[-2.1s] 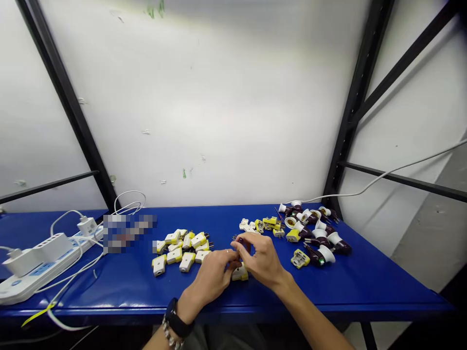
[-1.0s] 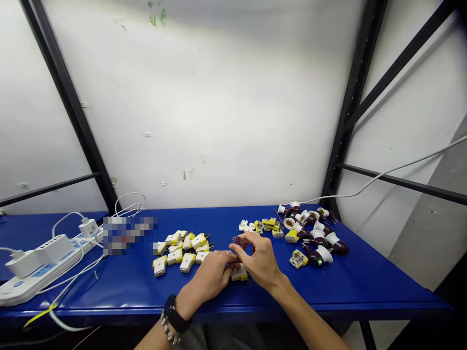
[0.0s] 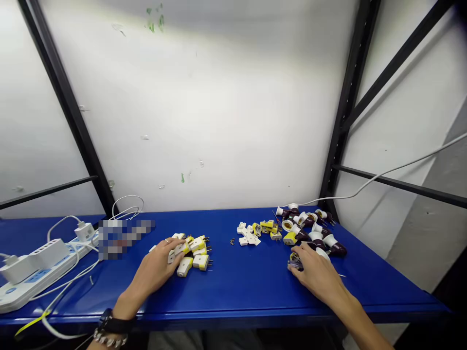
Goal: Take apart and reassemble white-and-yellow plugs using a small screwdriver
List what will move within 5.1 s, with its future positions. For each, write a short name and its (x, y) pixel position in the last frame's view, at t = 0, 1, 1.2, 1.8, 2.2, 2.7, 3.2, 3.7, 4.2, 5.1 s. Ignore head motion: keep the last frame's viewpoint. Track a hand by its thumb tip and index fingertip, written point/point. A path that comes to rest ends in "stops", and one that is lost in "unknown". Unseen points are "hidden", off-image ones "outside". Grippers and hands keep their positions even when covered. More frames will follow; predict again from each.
small screwdriver with dark red handle: (296, 264) (267, 277) (263, 281) (261, 283) (267, 276) (271, 275) (274, 235) (270, 236) (272, 238) (253, 254)
yellow plug body: (296, 259) (252, 277) (249, 281) stops
white plug cover: hidden (248, 255) (246, 278) stops
left hand: (182, 251)/(186, 242) (244, 261)/(247, 253) (242, 283)/(249, 277) (246, 282)/(253, 277) (231, 244)/(233, 243) (229, 242)/(229, 244) (244, 244)/(250, 241) (246, 243)/(248, 242) (247, 250)/(250, 249) (249, 275)/(249, 276)
right hand: (293, 264)/(290, 254) (251, 285)/(256, 275) (246, 291)/(253, 279) (243, 293)/(253, 281) (246, 290)/(253, 264) (259, 267)/(255, 266) (279, 232)/(276, 232) (276, 231)/(273, 232) (275, 231)/(272, 233) (249, 245)/(247, 251)

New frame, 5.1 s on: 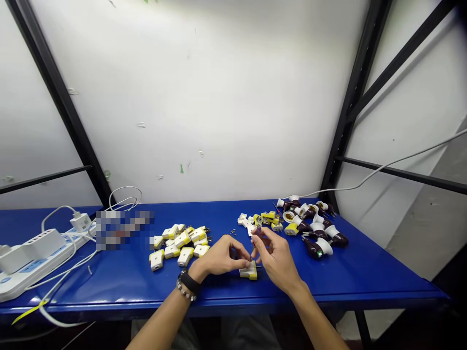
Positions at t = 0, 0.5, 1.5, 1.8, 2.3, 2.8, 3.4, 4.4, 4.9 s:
small screwdriver with dark red handle: (257, 243) (254, 240) (258, 244) (257, 242) (257, 245) (254, 245) (290, 225) hidden hidden
yellow plug body: (250, 272) (250, 271) (253, 271) (252, 270) (252, 270) (251, 270) (236, 245) (199, 236) (199, 236)
white plug cover: (247, 269) (247, 268) (251, 268) (250, 266) (250, 267) (248, 266) (233, 243) (197, 234) (197, 234)
left hand: (251, 264)/(251, 265) (251, 261)/(252, 266) (254, 259)/(255, 265) (253, 259)/(250, 265) (254, 260)/(251, 264) (252, 260)/(252, 266) (233, 248)/(233, 239) (251, 244)/(255, 239) (253, 245)/(257, 243)
right hand: (252, 235)/(250, 240) (249, 237)/(248, 234) (252, 239)/(254, 241) (253, 238)/(250, 233) (252, 240)/(252, 243) (248, 240)/(246, 241) (281, 221)/(278, 220) (261, 219)/(252, 213) (259, 221)/(258, 218)

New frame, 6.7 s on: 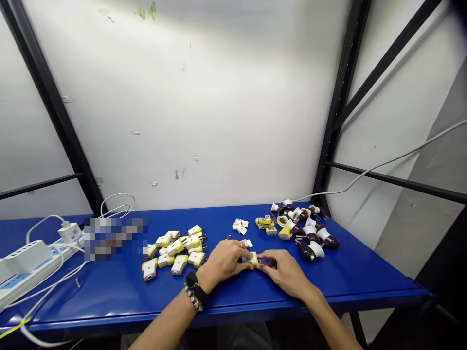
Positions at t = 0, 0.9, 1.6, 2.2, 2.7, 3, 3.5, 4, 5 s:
small screwdriver with dark red handle: (268, 262) (273, 257) (286, 254) (275, 246) (276, 248) (270, 243) (253, 232) (251, 233) (251, 236)
left hand: (254, 267)/(253, 261) (226, 237)/(226, 239) (243, 240)/(247, 238) (247, 239)/(247, 241) (248, 241)/(248, 243) (255, 259)/(255, 257) (250, 254)/(252, 253) (249, 250)/(251, 252) (246, 251)/(252, 257)
right hand: (260, 264)/(256, 260) (265, 253)/(261, 254) (280, 247)/(277, 244) (282, 245)/(279, 246) (280, 245)/(278, 246) (270, 233)/(268, 235) (245, 224)/(245, 229) (240, 226)/(245, 235) (243, 228)/(243, 228)

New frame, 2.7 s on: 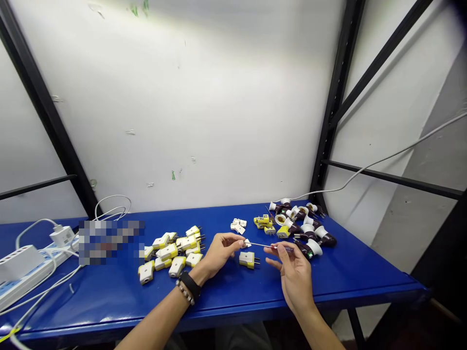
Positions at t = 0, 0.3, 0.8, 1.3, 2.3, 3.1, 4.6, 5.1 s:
small screwdriver with dark red handle: (274, 247) (268, 243) (251, 232) (249, 232) (249, 236) (250, 234) (273, 246) (273, 230)
yellow plug body: (249, 261) (250, 262) (248, 261) (248, 260) (249, 260) (249, 260) (249, 260) (184, 232)
white plug cover: (246, 257) (246, 260) (245, 258) (245, 258) (245, 258) (245, 258) (246, 256) (182, 230)
left hand: (246, 241)/(247, 242) (253, 259)/(253, 257) (248, 254)/(250, 253) (248, 249)/(250, 252) (245, 251)/(250, 256) (247, 251)/(248, 253) (251, 266)/(256, 255) (190, 230)/(189, 228)
right hand: (278, 244)/(276, 245) (267, 232)/(266, 235) (243, 223)/(243, 229) (238, 226)/(243, 235) (241, 228)/(241, 228) (241, 226)/(240, 229) (262, 241)/(260, 242) (270, 232)/(271, 225)

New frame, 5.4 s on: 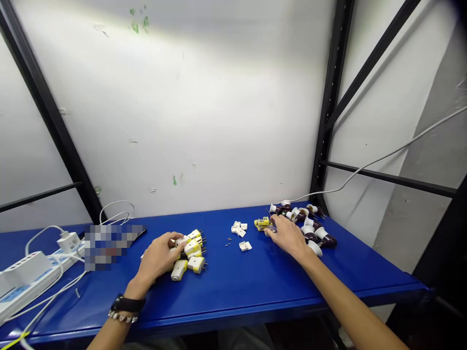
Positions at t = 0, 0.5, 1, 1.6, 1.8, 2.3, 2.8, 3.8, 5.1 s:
small screwdriver with dark red handle: (273, 226) (266, 223) (267, 258) (261, 275) (261, 275) (262, 271) (273, 257) (273, 251) (246, 238)
yellow plug body: (260, 224) (260, 224) (255, 257) (248, 267) stops
white plug cover: (245, 246) (245, 246) (242, 254) (243, 264) stops
left hand: (183, 241)/(183, 239) (228, 249)/(232, 241) (240, 253)/(247, 245) (239, 267)/(243, 261) (245, 272)/(248, 267) (247, 271)/(246, 264) (226, 243)/(227, 246) (245, 252)/(251, 252) (244, 259)/(247, 260)
right hand: (268, 228)/(270, 220) (263, 224)/(263, 222) (259, 262)/(253, 249) (253, 279)/(248, 246) (254, 278)/(248, 245) (253, 278)/(247, 247) (265, 252)/(261, 249) (278, 247)/(272, 248) (237, 232)/(238, 238)

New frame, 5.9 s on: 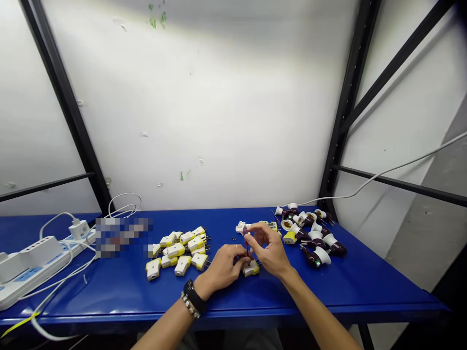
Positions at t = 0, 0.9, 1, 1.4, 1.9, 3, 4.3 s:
yellow plug body: hidden hidden hidden hidden hidden (265, 225) (254, 247)
left hand: (247, 258)/(253, 265) (248, 257)/(255, 264) (248, 257)/(255, 264) (247, 258)/(256, 264) (254, 274)/(253, 263) (212, 227)/(215, 226) (250, 249)/(253, 246)
right hand: (245, 235)/(244, 232) (248, 236)/(246, 231) (249, 236)/(246, 233) (248, 237)/(249, 238) (256, 226)/(258, 229) (266, 227)/(265, 217) (253, 255)/(249, 231)

